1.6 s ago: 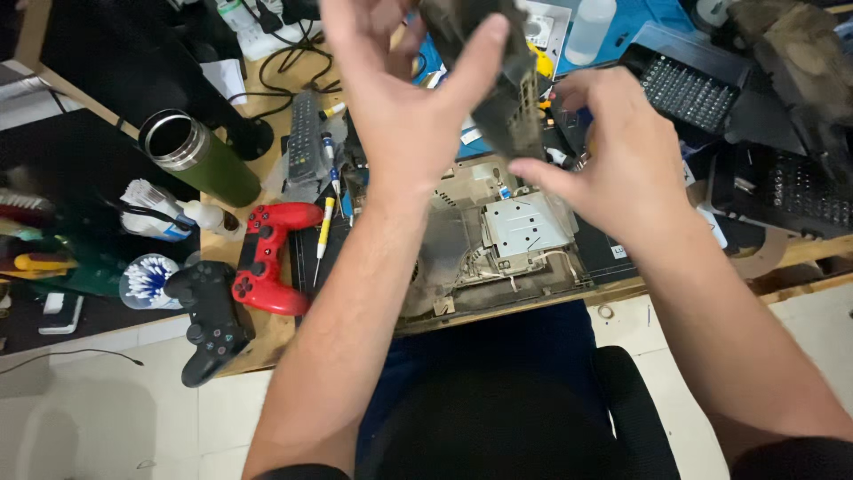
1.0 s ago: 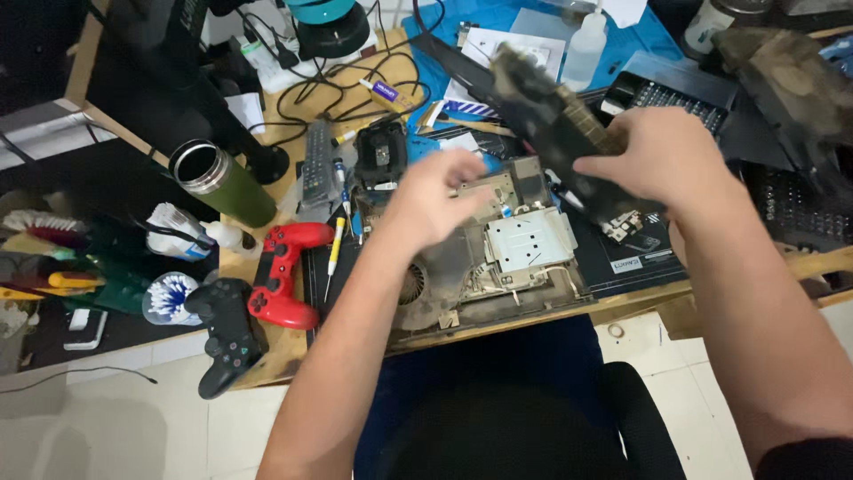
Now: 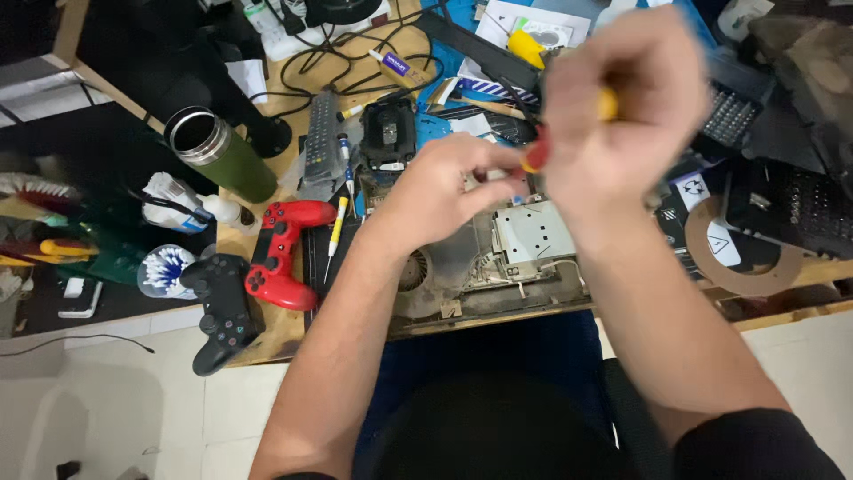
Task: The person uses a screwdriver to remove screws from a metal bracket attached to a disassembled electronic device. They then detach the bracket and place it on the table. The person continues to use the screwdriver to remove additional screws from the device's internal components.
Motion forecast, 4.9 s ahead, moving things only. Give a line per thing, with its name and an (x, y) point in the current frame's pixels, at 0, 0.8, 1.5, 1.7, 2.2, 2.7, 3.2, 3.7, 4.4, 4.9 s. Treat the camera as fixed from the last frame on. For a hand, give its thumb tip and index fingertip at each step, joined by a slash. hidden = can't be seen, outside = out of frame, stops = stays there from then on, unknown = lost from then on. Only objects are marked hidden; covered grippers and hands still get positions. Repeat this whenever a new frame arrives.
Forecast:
red and yellow screwdriver: (544, 147) (511, 203) (567, 229) (576, 226) (581, 227) (608, 219) (620, 222) (639, 218) (589, 228) (575, 235)
left hand: (527, 192)/(537, 170) (505, 253)/(504, 236) (548, 255)/(550, 260) (558, 255)/(561, 251) (555, 253)/(558, 257) (544, 270)/(532, 275) (523, 273)/(530, 279) (536, 268)/(534, 276) (536, 256)/(526, 246) (569, 267)/(565, 246)
right hand: (574, 58)/(576, 75) (483, 218)/(491, 188) (542, 240)/(566, 224) (548, 242)/(572, 220) (558, 244)/(576, 220) (584, 229)/(609, 197) (592, 233)/(616, 205) (604, 228)/(635, 198) (563, 242)/(585, 216) (551, 263)/(574, 224)

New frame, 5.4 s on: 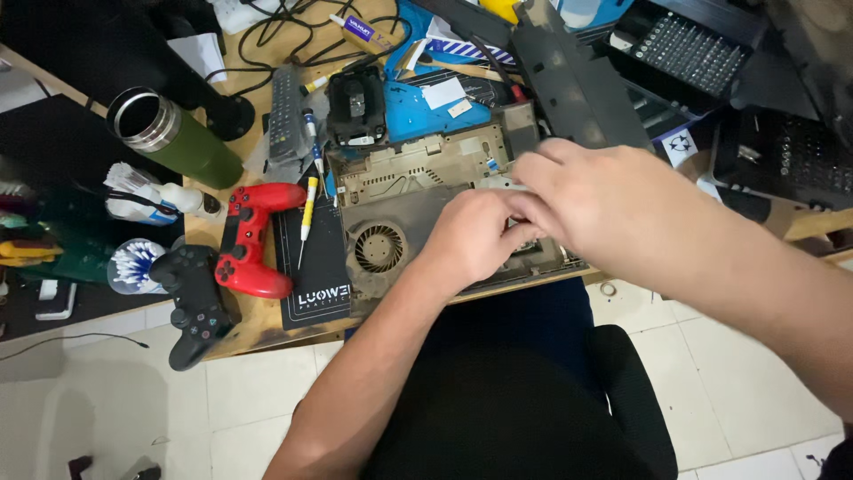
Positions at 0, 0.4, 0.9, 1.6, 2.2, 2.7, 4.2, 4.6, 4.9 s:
red and yellow screwdriver: hidden hidden hidden (533, 215) (560, 189) (626, 116) (503, 166) (543, 88) (533, 81)
left hand: (545, 227)/(545, 232) (546, 228)/(528, 223) (529, 226)/(514, 225) (546, 231)/(533, 216) (518, 238)/(518, 223) (438, 120)/(442, 134) (501, 206)/(493, 201) (531, 153)/(525, 123) (531, 126)/(518, 116)
right hand: (528, 209)/(545, 199) (542, 229)/(506, 202) (517, 221)/(535, 205) (549, 225)/(502, 188) (548, 193)/(543, 169) (640, 75)/(659, 45) (473, 190)/(486, 160) (511, 111)/(530, 73) (507, 102)/(525, 74)

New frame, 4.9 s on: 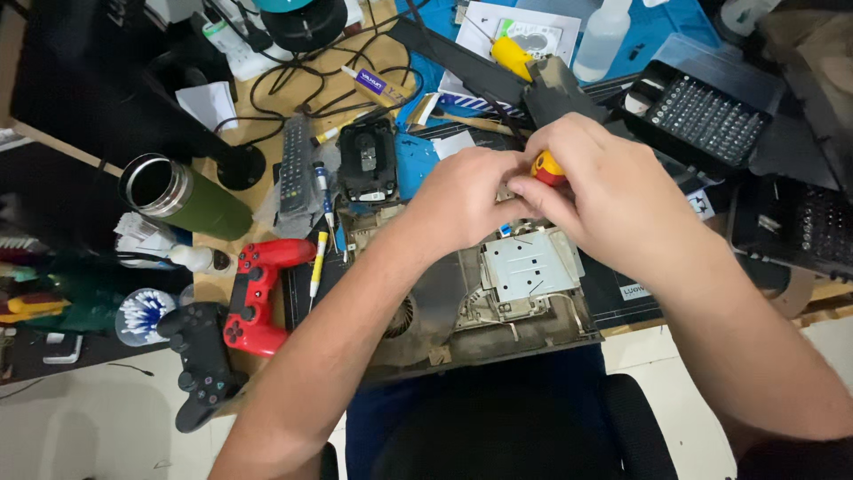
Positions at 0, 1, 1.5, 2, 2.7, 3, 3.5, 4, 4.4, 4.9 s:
red and yellow screwdriver: (546, 169) (544, 178) (543, 175) (536, 190) (524, 190) (518, 190) (527, 207) (524, 192) stops
left hand: (544, 207)/(530, 193) (540, 220)/(524, 198) (541, 215)/(529, 205) (544, 214)/(531, 213) (524, 212)/(522, 214) (536, 217)/(515, 206) (493, 217)/(499, 201) (516, 213)/(517, 189) (496, 211)/(516, 201) (492, 213)/(498, 207)
right hand: (521, 188)/(538, 161) (519, 198)/(535, 169) (506, 203)/(541, 159) (521, 218)/(543, 174) (506, 222)/(518, 178) (524, 211)/(517, 175) (536, 210)/(514, 187) (497, 215)/(526, 176) (543, 206)/(513, 181) (522, 198)/(514, 188)

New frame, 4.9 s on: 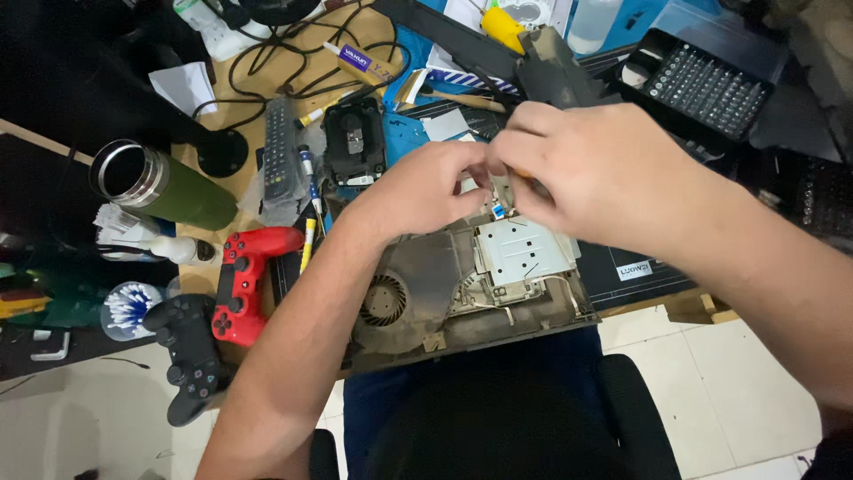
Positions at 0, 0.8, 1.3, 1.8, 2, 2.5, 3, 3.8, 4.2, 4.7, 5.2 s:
red and yellow screwdriver: (522, 175) (557, 117) (605, 83) (476, 123) (432, 124) (336, 143) (332, 147) (334, 180) hidden hidden hidden
left hand: (486, 193)/(492, 187) (495, 186)/(478, 194) (450, 146)/(427, 143) (447, 171)/(447, 151) (430, 174)/(424, 165) (360, 184)/(354, 180) (359, 183)/(353, 185) (363, 187)/(340, 193) (347, 192)/(329, 191) (349, 179)/(325, 172) (361, 184)/(348, 181)
right hand: (517, 176)/(508, 165) (573, 147)/(548, 53) (606, 107)/(614, 19) (460, 144)/(470, 84) (425, 147)/(421, 102) (336, 167)/(319, 118) (335, 166)/(324, 130) (349, 171)/(330, 170) (333, 173)/(308, 174) (292, 171)/(310, 141) (294, 169)/(308, 152)

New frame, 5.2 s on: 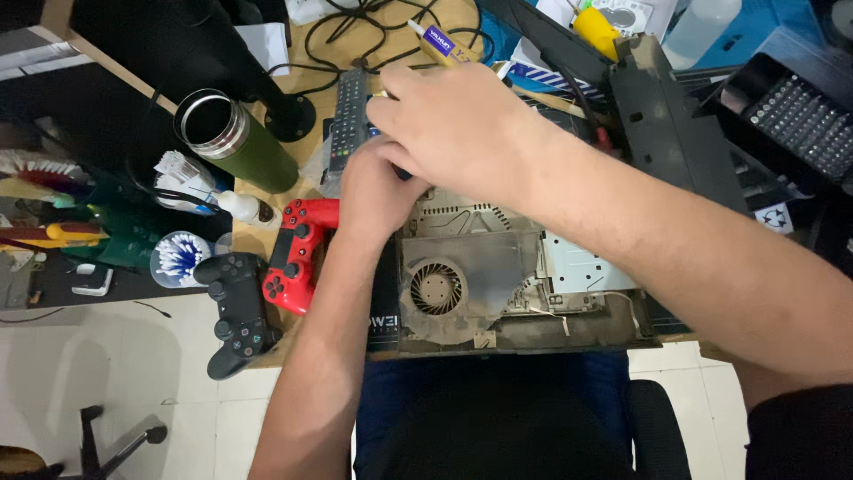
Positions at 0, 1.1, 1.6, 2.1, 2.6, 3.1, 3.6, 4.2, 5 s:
red and yellow screwdriver: hidden hidden (474, 59) (443, 107) (417, 149) (388, 152) (380, 157) (390, 162) (373, 181)
left hand: (437, 169)/(422, 163) (410, 172)/(403, 171) (448, 147)/(445, 148) (460, 133)/(470, 115) (420, 197)/(416, 195) (400, 192)/(400, 190) (395, 193)/(393, 193) (401, 200)/(401, 196) (388, 205)/(390, 195)
right hand: (386, 142)/(402, 128) (407, 144)/(407, 138) (460, 52)/(462, 36) unknown

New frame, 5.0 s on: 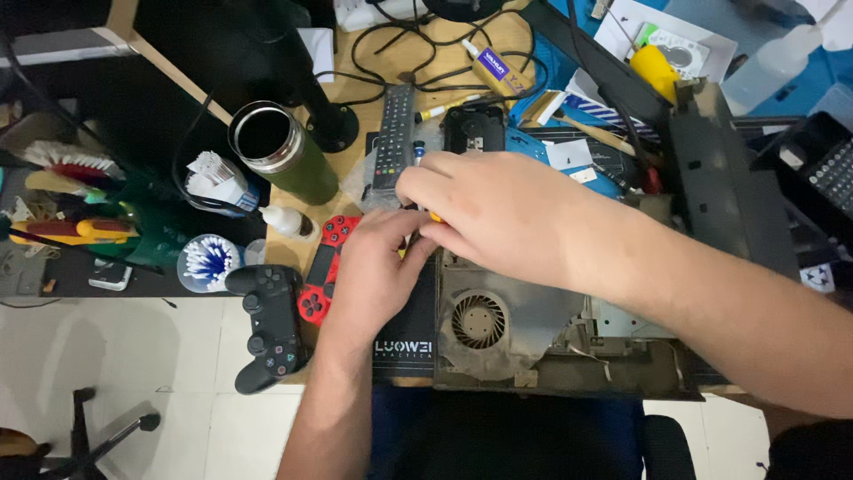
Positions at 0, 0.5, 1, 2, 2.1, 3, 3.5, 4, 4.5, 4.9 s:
red and yellow screwdriver: (435, 216) (439, 220) (439, 229) (440, 246) (438, 248) (436, 308) (429, 355) (432, 357) hidden hidden
left hand: (438, 235)/(440, 224) (440, 244)/(440, 238) (437, 244)/(440, 237) (436, 263)/(439, 254) (435, 265)/(438, 256) (425, 324)/(422, 318) (426, 353)/(429, 357) (414, 356)/(421, 367) (419, 362)/(426, 373) (430, 357)/(418, 367)
right hand: (430, 233)/(432, 214) (431, 239)/(434, 216) (435, 245)/(436, 225) (432, 267)/(425, 240) (429, 270)/(420, 240) (416, 338)/(431, 309) (406, 375)/(432, 352) (412, 367)/(451, 347) (436, 381)/(430, 383) (433, 383)/(426, 385)

